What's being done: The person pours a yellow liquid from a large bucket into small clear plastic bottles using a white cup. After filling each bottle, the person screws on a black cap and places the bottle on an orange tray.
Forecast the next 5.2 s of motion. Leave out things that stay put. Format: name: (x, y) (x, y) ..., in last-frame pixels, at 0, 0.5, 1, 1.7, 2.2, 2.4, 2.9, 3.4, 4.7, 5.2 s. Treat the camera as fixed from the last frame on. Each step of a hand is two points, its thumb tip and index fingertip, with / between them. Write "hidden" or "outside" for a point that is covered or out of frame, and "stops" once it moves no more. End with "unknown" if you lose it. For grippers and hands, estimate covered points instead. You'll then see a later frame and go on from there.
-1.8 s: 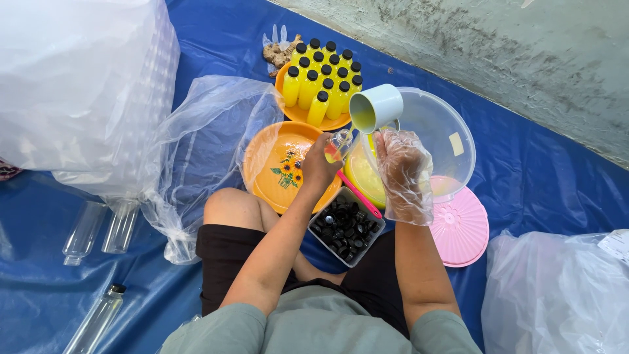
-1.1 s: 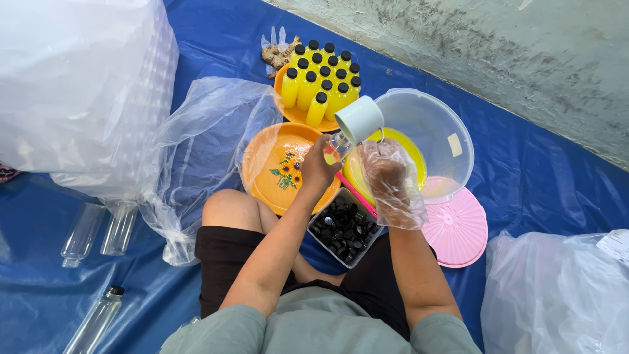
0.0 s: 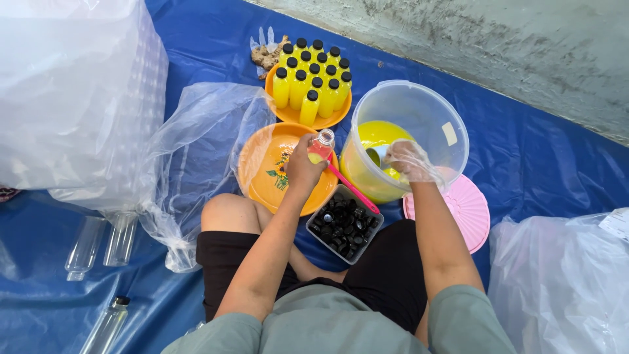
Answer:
white cup with handle: (378, 157) (389, 129) (373, 139) (377, 139) (376, 132) (376, 130) (374, 122) (368, 117) (364, 110) (368, 101)
open clear plastic bottle: (320, 148) (322, 148) (321, 149) (321, 149) (326, 148) (329, 148) (337, 146) (335, 145) stops
left hand: (327, 164)/(314, 138) (327, 164)/(314, 138) (328, 165)/(314, 140) (330, 165)/(314, 140) (332, 163)/(319, 138) (335, 164)/(323, 138) (338, 163)/(331, 134) (340, 161)/(330, 132) (340, 160)/(327, 129) (338, 159)/(325, 130)
right hand: (393, 162)/(394, 164) (392, 143)/(396, 156) (386, 151)/(387, 157) (390, 150)/(390, 157) (387, 146)/(389, 156) (385, 144)/(386, 154) (383, 139)/(382, 153) (377, 134)/(380, 153) (373, 133)/(380, 146) (377, 127)/(381, 139)

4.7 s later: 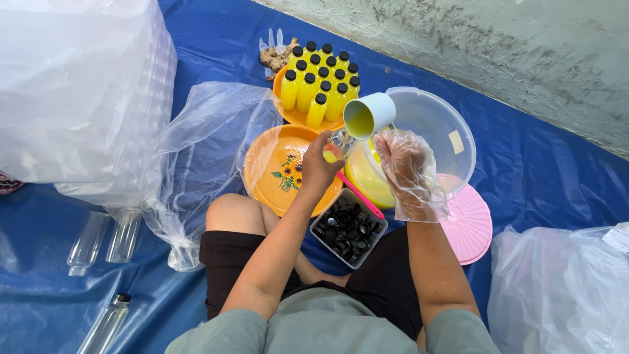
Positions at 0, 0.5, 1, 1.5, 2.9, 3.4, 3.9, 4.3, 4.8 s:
white cup with handle: (370, 115) (373, 106) (372, 104) (364, 113) (404, 135) (382, 139) (385, 132) (387, 127) (386, 124)
left hand: (343, 163)/(331, 133) (341, 163)/(329, 134) (342, 164)/(329, 135) (342, 165)/(329, 136) (342, 167)/(329, 139) (343, 168)/(329, 141) (343, 167)/(336, 141) (342, 165)/(338, 138) (348, 162)/(343, 135)
right hand: (377, 138)/(384, 152) (381, 133)/(385, 145) (377, 131)/(386, 144) (369, 144)/(379, 150) (411, 142)/(418, 157) (392, 147)/(391, 158) (393, 148)/(391, 159) (396, 145)/(396, 158) (395, 140)/(396, 156)

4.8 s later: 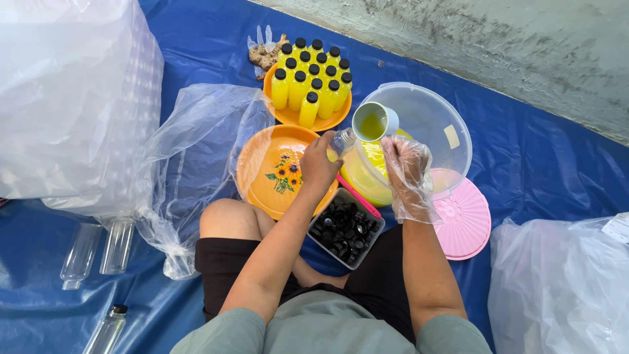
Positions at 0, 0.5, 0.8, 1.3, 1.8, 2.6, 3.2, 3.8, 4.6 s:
white cup with handle: (375, 122) (370, 121) (369, 121) (368, 118) (367, 115) (372, 107) (367, 114) (397, 141) (387, 137)
right hand: (385, 138)/(387, 154) (379, 137)/(383, 155) (378, 136)/(382, 154) (373, 138)/(380, 153) (371, 137)/(378, 150) (377, 133)/(381, 144) (370, 141)/(380, 149) (405, 140)/(405, 150) (397, 147)/(399, 157)

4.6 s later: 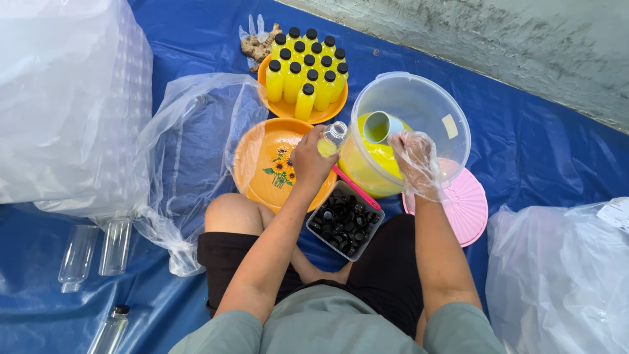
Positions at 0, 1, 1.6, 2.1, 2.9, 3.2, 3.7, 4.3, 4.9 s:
white cup with handle: (382, 128) (375, 124) (369, 121) (368, 116) (363, 112) (362, 112) (360, 111) (363, 103) (371, 90)
right hand: (392, 138)/(395, 149) (384, 137)/(386, 150) (380, 135)/(380, 148) (380, 134)/(381, 150) (370, 128)/(377, 147) (370, 129)/(377, 147) (366, 130)/(373, 145) (369, 128)/(377, 143) (375, 119)/(380, 132)

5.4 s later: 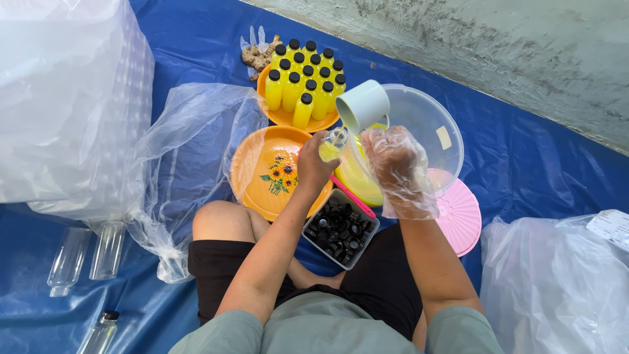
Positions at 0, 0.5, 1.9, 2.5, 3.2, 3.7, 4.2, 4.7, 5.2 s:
white cup with handle: (363, 105) (380, 112) (368, 136) (369, 132) (366, 121) (368, 113) (366, 114) (365, 111) (372, 97)
right hand: (365, 138)/(374, 144) (391, 124)/(395, 141) (381, 147)/(381, 154) (381, 144)/(382, 154) (379, 135)/(380, 148) (378, 126)/(379, 142) (376, 129)/(378, 144) (370, 132)/(376, 145) (377, 119)/(380, 134)

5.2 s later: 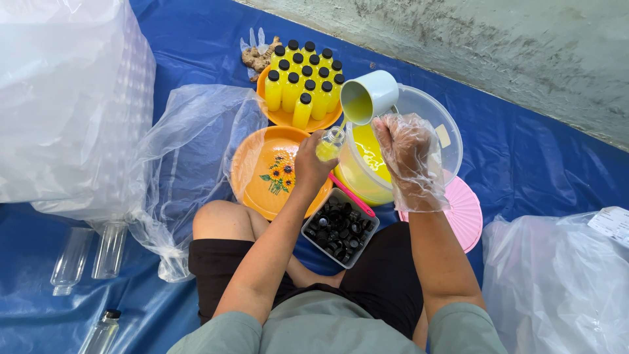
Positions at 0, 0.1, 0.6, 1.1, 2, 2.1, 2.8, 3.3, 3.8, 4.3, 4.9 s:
white cup with handle: (370, 96) (370, 94) (362, 102) (360, 113) (380, 138) (382, 130) (368, 131) (369, 129) (365, 126) (361, 117) (360, 117)
right hand: (375, 119)/(379, 134) (376, 117)/(380, 130) (367, 130)/(376, 139) (366, 136)/(376, 146) (385, 143)/(392, 152) (389, 137)/(394, 150) (383, 141)/(381, 149) (384, 139)/(382, 148) (374, 142)/(375, 153) (376, 135)/(376, 148) (369, 132)/(373, 149)

